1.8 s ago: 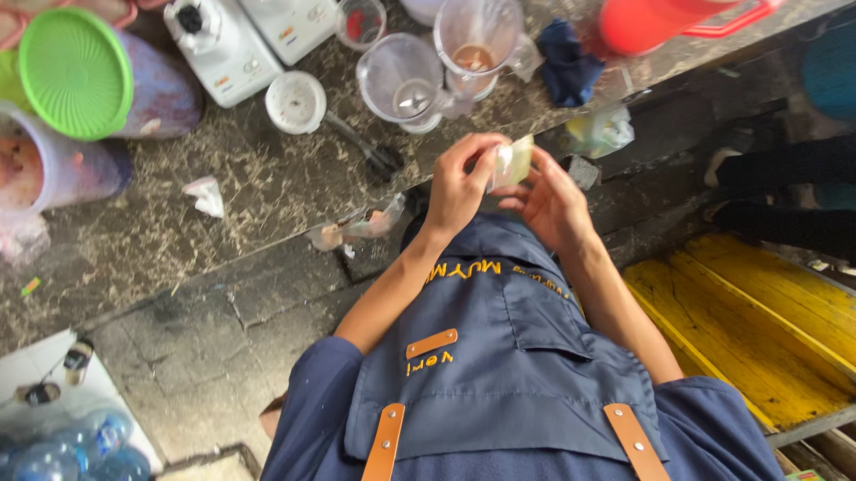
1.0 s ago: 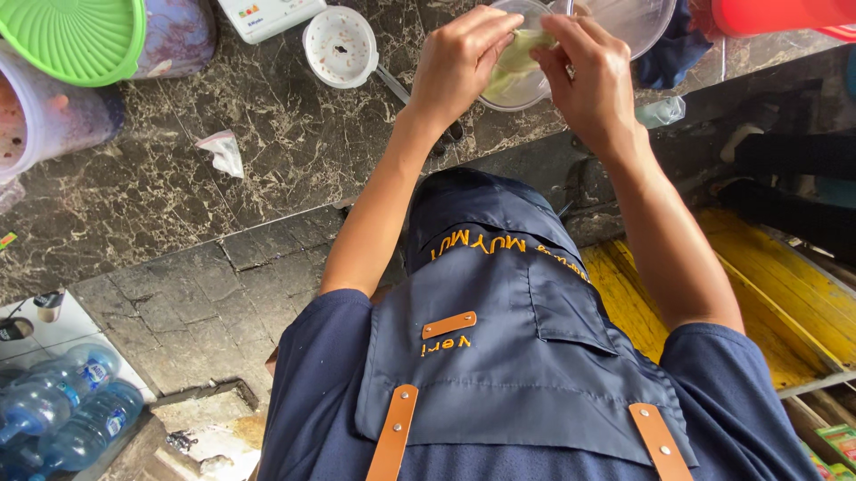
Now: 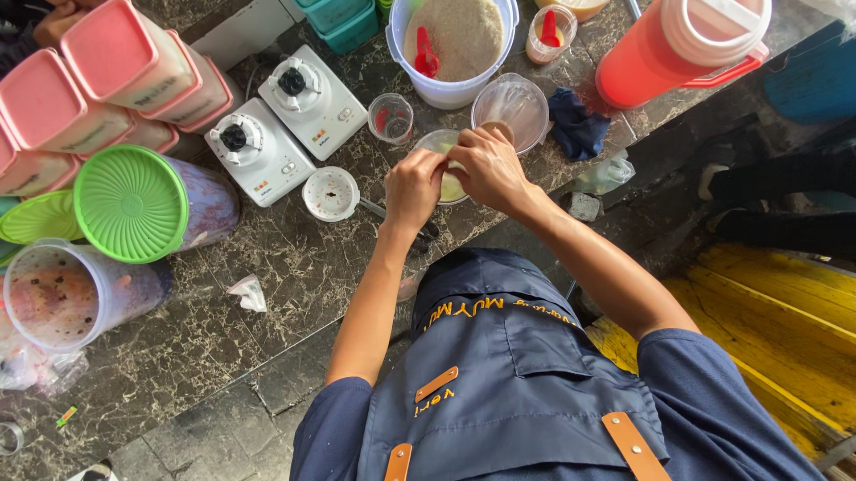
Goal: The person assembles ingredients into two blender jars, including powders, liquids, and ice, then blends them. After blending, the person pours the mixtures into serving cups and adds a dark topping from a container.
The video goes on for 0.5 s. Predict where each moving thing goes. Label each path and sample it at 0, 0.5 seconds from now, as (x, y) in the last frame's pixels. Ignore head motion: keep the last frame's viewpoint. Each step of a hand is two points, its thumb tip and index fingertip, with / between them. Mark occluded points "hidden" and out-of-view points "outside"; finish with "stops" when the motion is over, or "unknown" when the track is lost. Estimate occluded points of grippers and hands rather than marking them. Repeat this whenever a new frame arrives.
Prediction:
left hand: (444, 161)/(445, 155) (414, 191)/(394, 174)
right hand: (451, 174)/(452, 162) (464, 161)/(462, 164)

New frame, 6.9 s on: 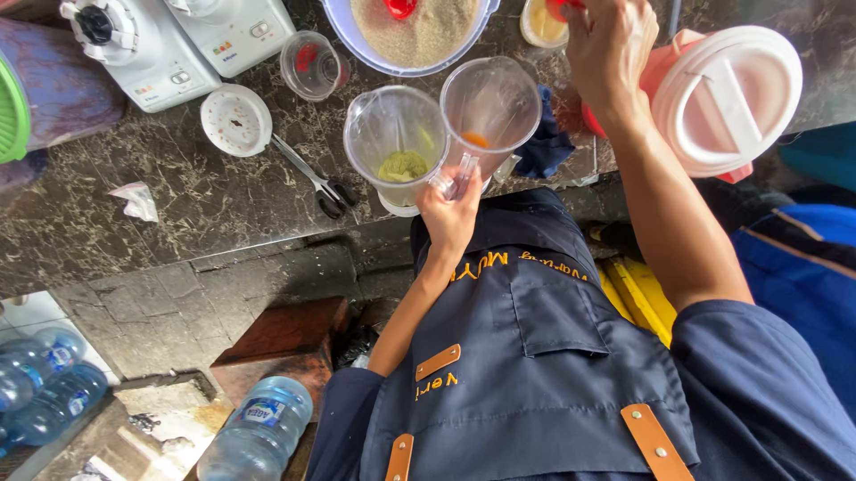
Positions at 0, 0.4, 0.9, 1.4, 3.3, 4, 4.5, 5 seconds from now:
clear blender jar with green powder: (397, 144) (450, 105) (492, 64) (492, 64) (558, 2) outside (546, 34) (401, 140)
clear blender jar with orange powder: (488, 112) (551, 58) (599, 4) outside (621, 102) (621, 107) (592, 139) (495, 180)
red plastic measuring scoop: (559, 8) (583, 23) outside outside hidden outside outside (557, 17)
left hand: (477, 170)/(469, 176) (537, 130)/(524, 134) (585, 84)/(573, 89) (587, 82)/(576, 88) (554, 115)/(546, 113) (555, 97)/(553, 69) (520, 143)/(517, 137) (456, 218)/(451, 221)
right hand: (571, 11)/outside outside unknown

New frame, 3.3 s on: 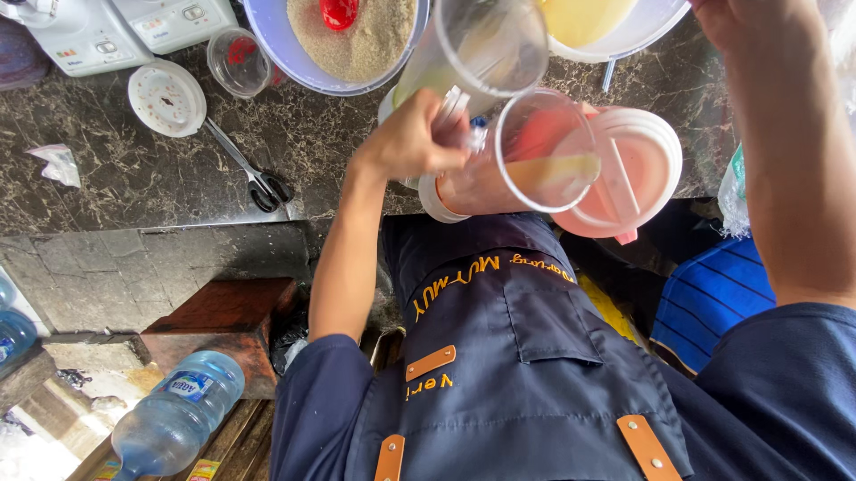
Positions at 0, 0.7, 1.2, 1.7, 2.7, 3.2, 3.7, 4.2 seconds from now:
clear blender jar with green powder: (471, 53) (516, 48) (463, 78) (321, 153) (457, 262) (645, 264) (771, 149) outside
clear blender jar with orange powder: (522, 158) (527, 159) (498, 185) (413, 205) (511, 320) (697, 318) (830, 218) outside
red plastic measuring scoop: hidden (581, 16) (503, 39) (492, 57) (492, 57) (492, 57) (492, 57) hidden
left hand: (461, 158)/(453, 155) (470, 139)/(471, 111) (433, 177)/(429, 172) (371, 236)/(365, 238) (463, 331)/(458, 327) (645, 331)/(635, 333) (764, 232)/(755, 233) (844, 223)/(839, 224)
right hand: outside (607, 34)/(586, 25) (579, 19)/(572, 34) (671, 135)/(677, 124) (696, 263)/(699, 260) (756, 250)/(767, 249) (746, 310)/(744, 317) (761, 359)/(760, 365)

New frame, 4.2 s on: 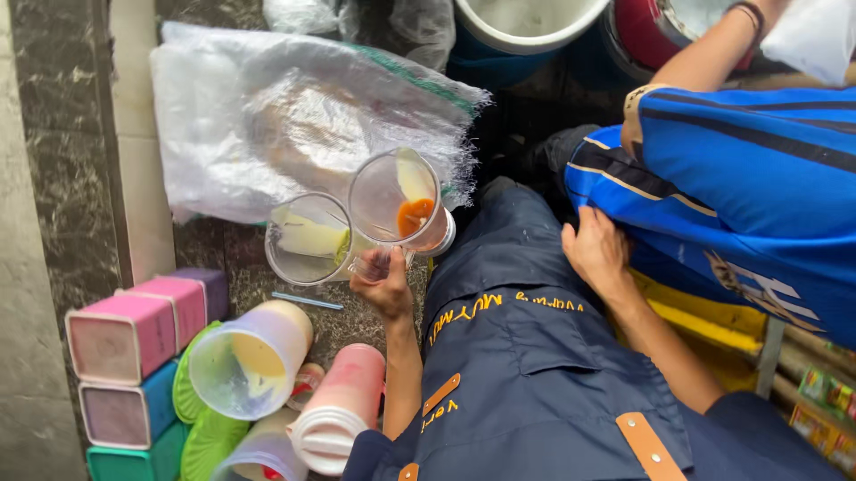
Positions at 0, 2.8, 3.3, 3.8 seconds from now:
clear blender jar with green powder: (313, 239) (410, 113) (490, 92) (471, 119)
clear blender jar with orange powder: (400, 200) (501, 112) (557, 82) (538, 107)
left hand: (394, 248)/(393, 253) (482, 135)/(467, 127) (523, 120)/(517, 105) (509, 143)/(504, 135)
right hand: (571, 218)/(585, 211) outside (567, 31)/(571, 30) outside

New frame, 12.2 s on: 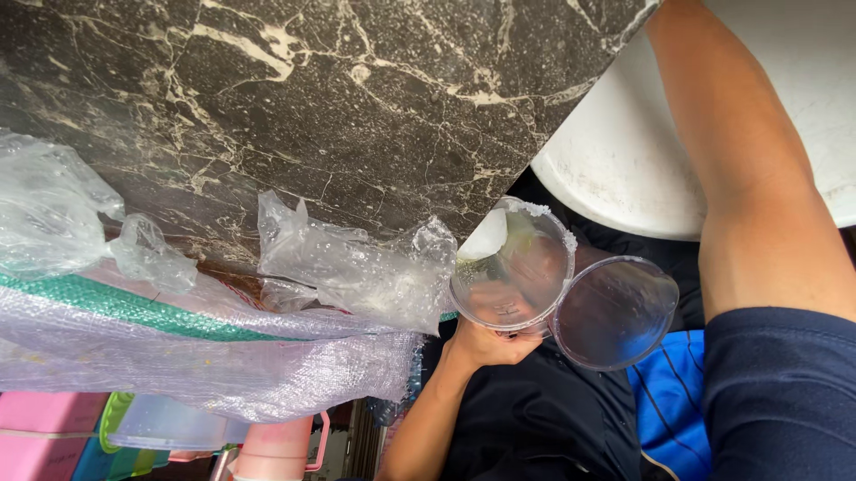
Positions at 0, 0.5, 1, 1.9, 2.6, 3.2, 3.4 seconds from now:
clear blender jar with green powder: (508, 265) (506, 262) (493, 289) (396, 466) (381, 479) (338, 441) (292, 430)
clear blender jar with orange powder: (613, 313) (615, 312) (615, 346) outside (383, 472) (313, 437) (278, 434)
white plastic ice scoop: hidden (597, 19) (606, 138) outside (302, 432) outside hidden
left hand: (538, 319)/(526, 325) (538, 328)/(525, 332) (538, 361)/(537, 349) outside outside (336, 436)/(339, 435) (304, 432)/(306, 427)

